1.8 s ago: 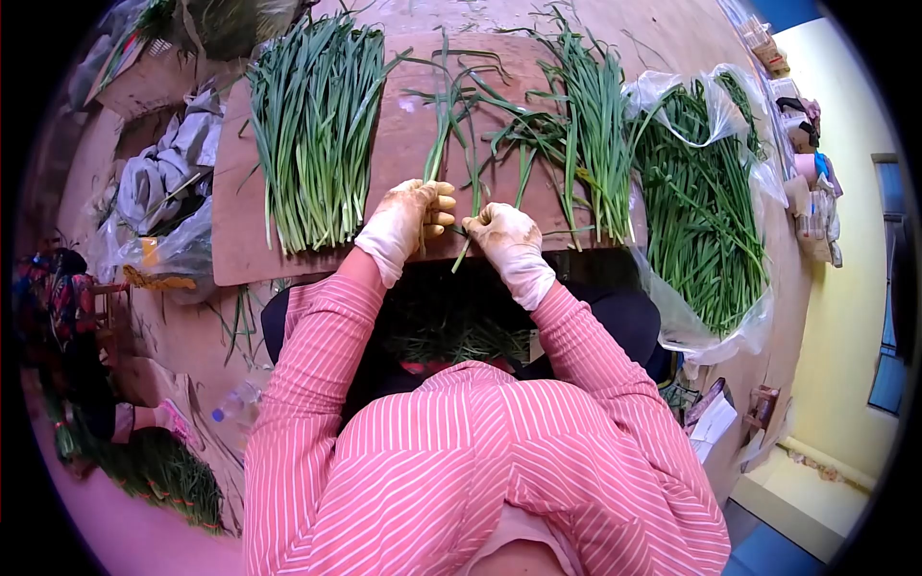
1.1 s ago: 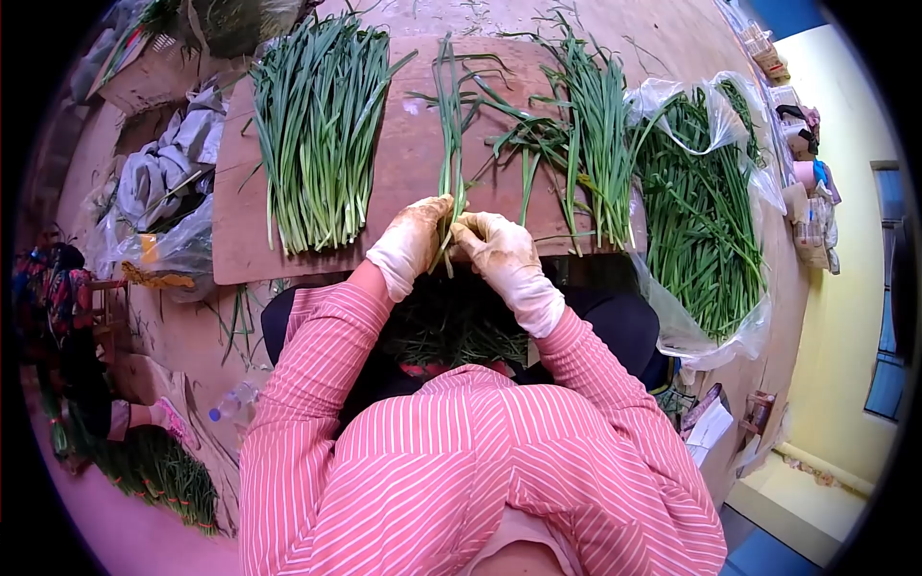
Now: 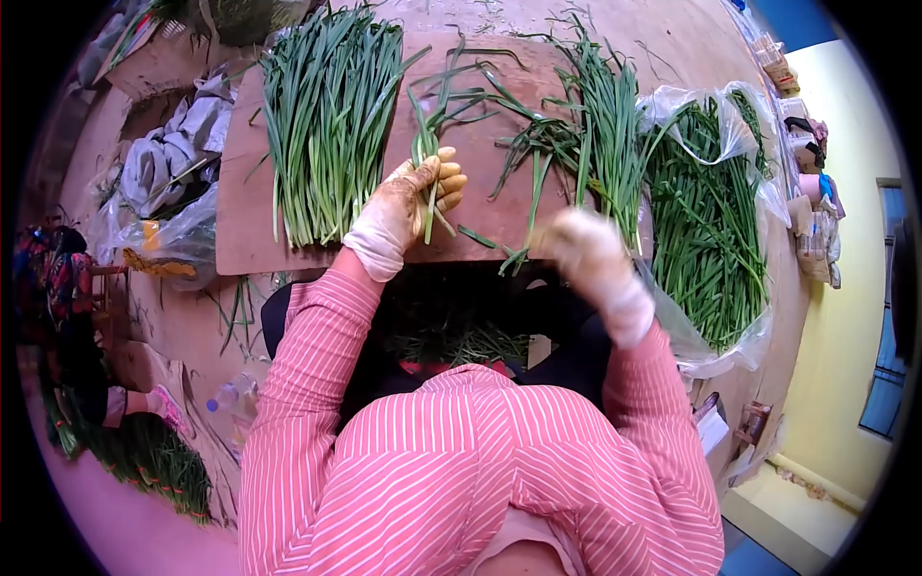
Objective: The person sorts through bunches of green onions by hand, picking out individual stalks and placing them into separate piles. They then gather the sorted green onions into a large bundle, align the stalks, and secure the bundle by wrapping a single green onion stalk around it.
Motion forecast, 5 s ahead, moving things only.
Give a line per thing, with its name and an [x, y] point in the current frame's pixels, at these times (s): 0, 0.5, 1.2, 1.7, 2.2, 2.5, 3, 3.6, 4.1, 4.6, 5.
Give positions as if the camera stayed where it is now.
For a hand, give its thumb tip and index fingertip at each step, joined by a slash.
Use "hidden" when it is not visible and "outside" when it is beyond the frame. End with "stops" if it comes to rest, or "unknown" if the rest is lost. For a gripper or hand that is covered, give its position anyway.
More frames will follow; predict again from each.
small bunch of green onions: [429, 141] [449, 149] [445, 145] [483, 172] [484, 188] [473, 178] [459, 163] [438, 161] [481, 173] [462, 165] [470, 162]
left hand: [428, 160]/[449, 156] [459, 179]/[474, 174] [457, 182]/[475, 187] [495, 210]/[499, 225] [491, 227]/[500, 247] [483, 209]/[496, 229] [474, 194]/[493, 211] [454, 184]/[479, 187] [481, 205]/[502, 215] [467, 186]/[486, 196] [476, 196]/[492, 203]
right hand: [536, 244]/[540, 237] [451, 252]/[471, 247] [543, 240]/[546, 245] [481, 244]/[493, 235] [467, 280]/[458, 284] [463, 344]/[461, 336] [554, 266]/[533, 279] [525, 160]/[517, 171] [475, 259]/[474, 266] [550, 267]/[562, 263] [541, 257]/[550, 262]

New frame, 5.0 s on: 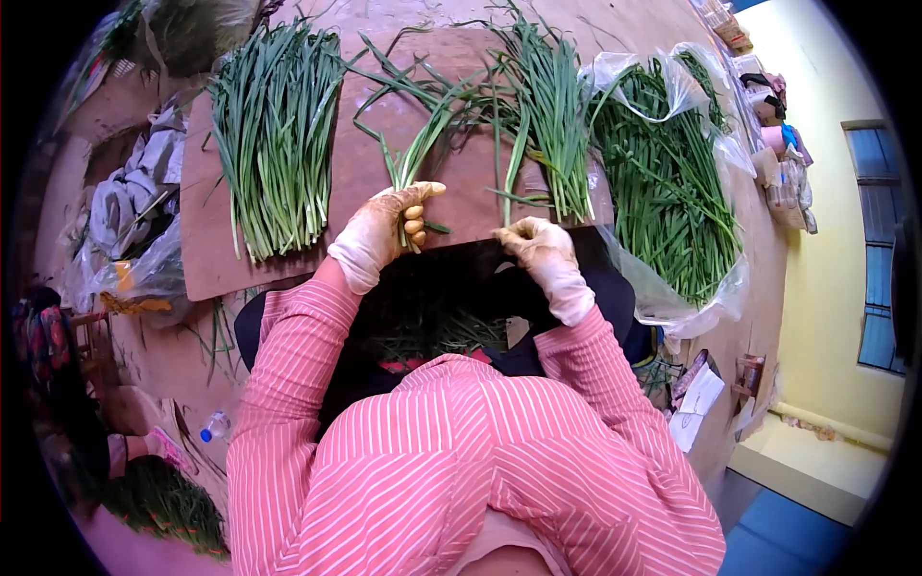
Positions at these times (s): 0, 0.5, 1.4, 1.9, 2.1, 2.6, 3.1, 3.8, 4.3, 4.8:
small bunch of green onions: [411, 151] [432, 142] [428, 152] [420, 156] [420, 157] [442, 158] [389, 138] [404, 149] [400, 143] [387, 140]
left hand: [421, 183]/[439, 188] [421, 178]/[452, 183] [448, 198]/[462, 196] [442, 206]/[449, 200] [439, 203]/[443, 194] [452, 212]/[470, 215] [413, 174]/[438, 170] [428, 177]/[454, 190] [439, 148]/[452, 148] [443, 168]/[452, 180]
right hand: [498, 235]/[508, 240] [436, 270]/[444, 267] [466, 243]/[485, 247] [460, 228]/[445, 241] [443, 243]/[435, 254] [440, 252]/[435, 268] [560, 191]/[575, 192] [412, 247]/[421, 271] [514, 176]/[472, 166] [438, 218]/[449, 225]

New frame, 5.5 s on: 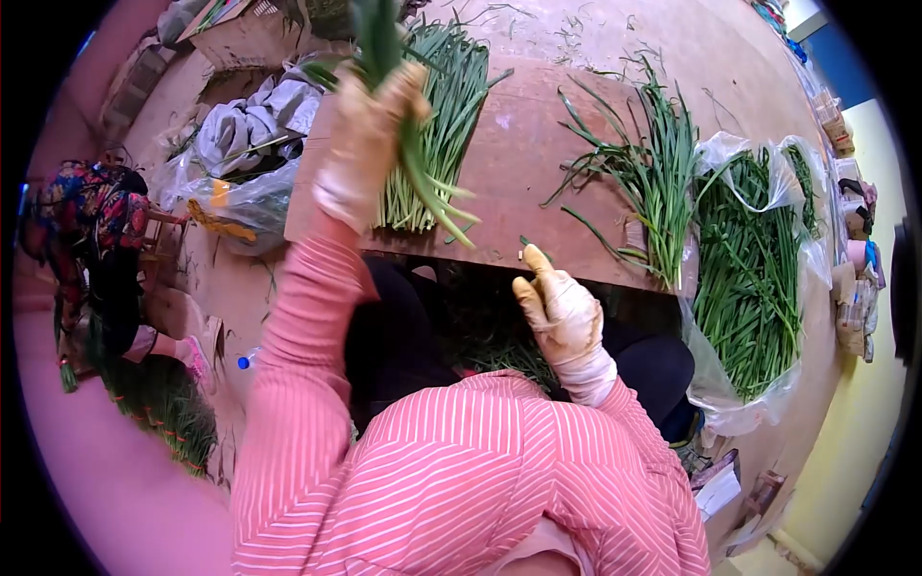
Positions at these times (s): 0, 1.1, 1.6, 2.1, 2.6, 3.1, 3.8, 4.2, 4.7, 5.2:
small bunch of green onions: [386, 94] [405, 123] [414, 123] hidden hidden hidden hidden hidden hidden hidden
loose bunch of untrimmed green onions: [658, 176] [658, 176] [658, 176] [658, 176] [658, 176] [658, 176] [658, 176] [661, 176] [672, 167] [700, 182]
left hand: [424, 70]/[411, 51] [413, 115]/[398, 96] [430, 108]/[385, 71] [429, 147]/[359, 119] [430, 150]/[367, 119] [414, 141]/[381, 113] [416, 137]/[359, 98] [558, 196]/[561, 202] [558, 202]/[559, 207] [539, 197]/[542, 198]
right hand: [520, 288]/[536, 249] [532, 280]/[536, 265] [515, 270]/[520, 257] [395, 201]/[402, 199] [377, 88]/[405, 75] [410, 81]/[405, 77] [622, 296]/[629, 284] [636, 249]/[695, 237] [639, 208]/[650, 205] [682, 242]/[688, 243]

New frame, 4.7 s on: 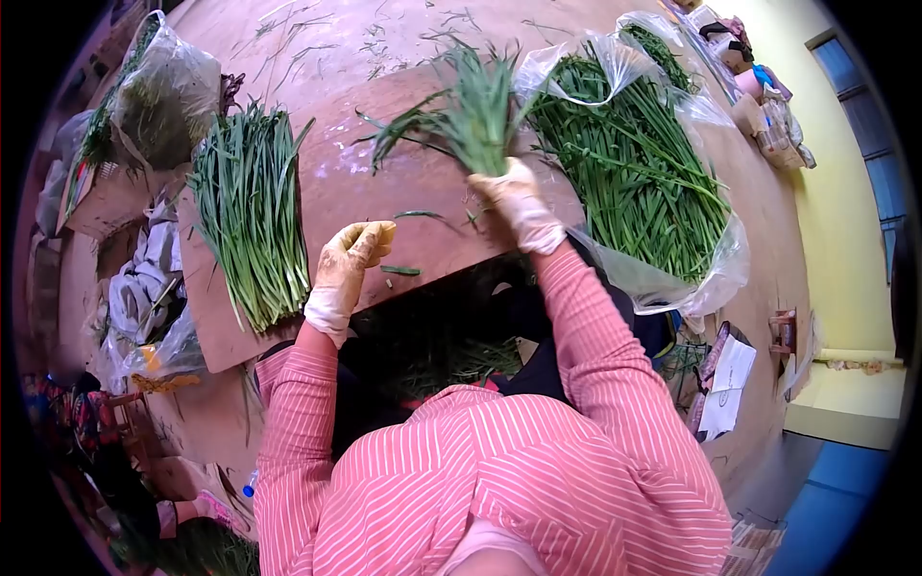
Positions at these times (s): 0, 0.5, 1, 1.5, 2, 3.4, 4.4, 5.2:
loose bunch of untrimmed green onions: [480, 120] [519, 115] [372, 175] stops
small bunch of green onions: hidden hidden hidden hidden [371, 208] [275, 181] [314, 217] [312, 219]
left hand: [376, 226]/[387, 227] [358, 232]/[369, 227] [353, 230]/[362, 236] [339, 226]/[348, 233] [368, 223]/[393, 220] [292, 204]/[316, 186] [341, 249]/[362, 231] [333, 244]/[357, 223]
right hand: [469, 177]/[482, 166] [544, 178]/[552, 174] [520, 178]/[548, 155] [383, 198]/[411, 190] [411, 243]/[418, 247] [421, 239]/[440, 234] [437, 268]/[443, 260] [407, 286]/[420, 277]

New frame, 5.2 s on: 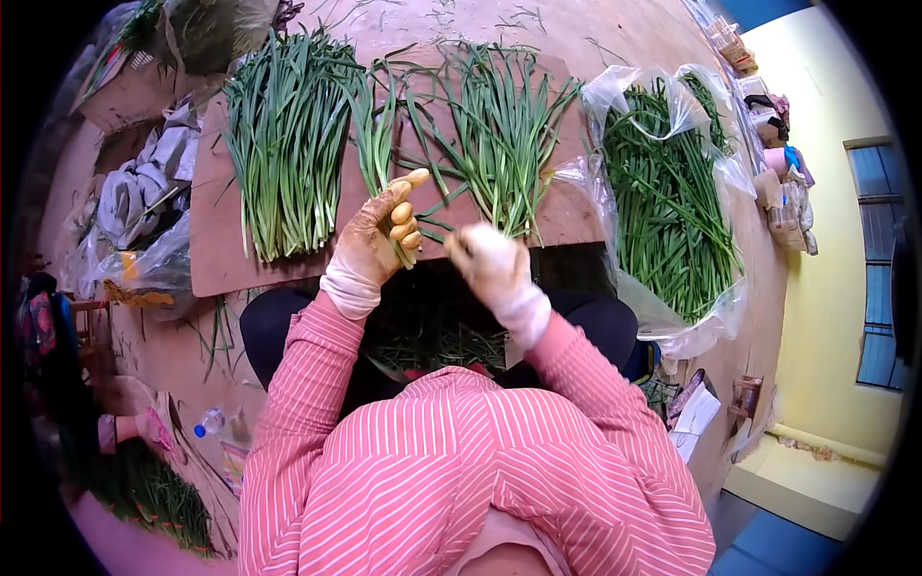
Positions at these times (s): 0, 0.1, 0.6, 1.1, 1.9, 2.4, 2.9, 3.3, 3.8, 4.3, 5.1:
small bunch of green onions: [376, 156] [377, 150] [365, 161] [405, 173] [378, 156] [385, 157] [403, 162] [387, 159] [386, 162] [417, 175] [416, 171]
left hand: [394, 188]/[419, 175] [397, 188]/[422, 175] [391, 179]/[413, 166] [430, 206]/[442, 205] [400, 180]/[423, 166] [410, 188]/[431, 181] [435, 205]/[446, 206] [420, 186]/[435, 180] [415, 188]/[434, 181] [444, 219]/[454, 213] [443, 220]/[445, 214]
right hand: [444, 253]/[459, 247] [439, 203]/[457, 199] [470, 319]/[477, 317] [467, 253]/[484, 253] [482, 218]/[484, 214] [496, 201]/[508, 198] [452, 239]/[451, 239] [499, 198]/[513, 195] [516, 205]/[500, 211] [450, 266]/[448, 274] [442, 273]/[442, 278]

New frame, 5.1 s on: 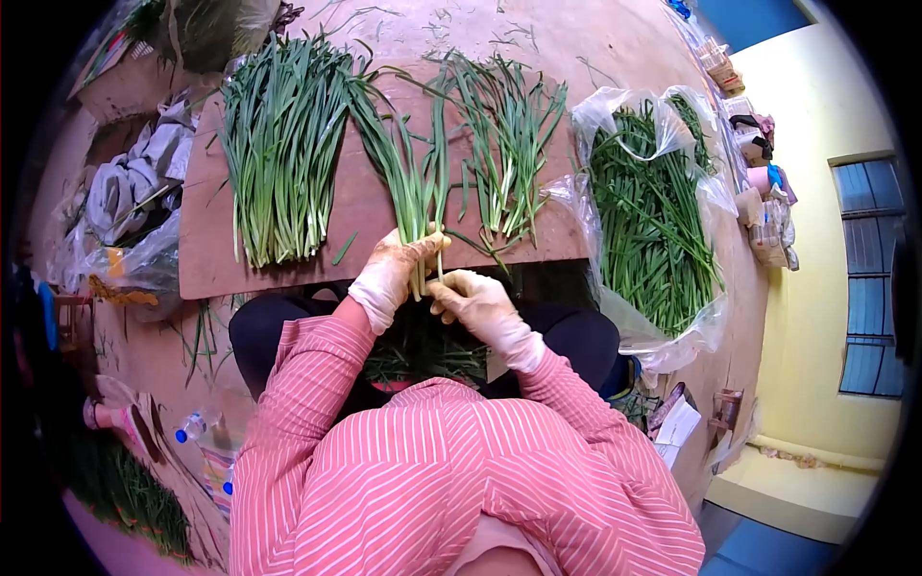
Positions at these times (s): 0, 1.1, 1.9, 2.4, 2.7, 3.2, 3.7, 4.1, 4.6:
small bunch of green onions: [411, 184] [414, 170] [397, 168] [411, 175] [410, 184] [381, 170] [404, 176] [408, 173] [430, 193]
left hand: [435, 233]/[437, 228] [450, 233]/[459, 228] [435, 232]/[437, 224] [443, 241]/[445, 237] [442, 238]/[450, 240] [414, 207]/[431, 197] [432, 219]/[452, 220] [438, 219]/[455, 222] [454, 248]/[463, 241]
right hand: [433, 286]/[432, 291] [466, 273]/[459, 285] [445, 326]/[446, 346] [445, 275]/[436, 293] [448, 273]/[444, 283] [493, 225]/[507, 234] [517, 223]/[534, 219] [522, 207]/[523, 205] [437, 289]/[439, 274]

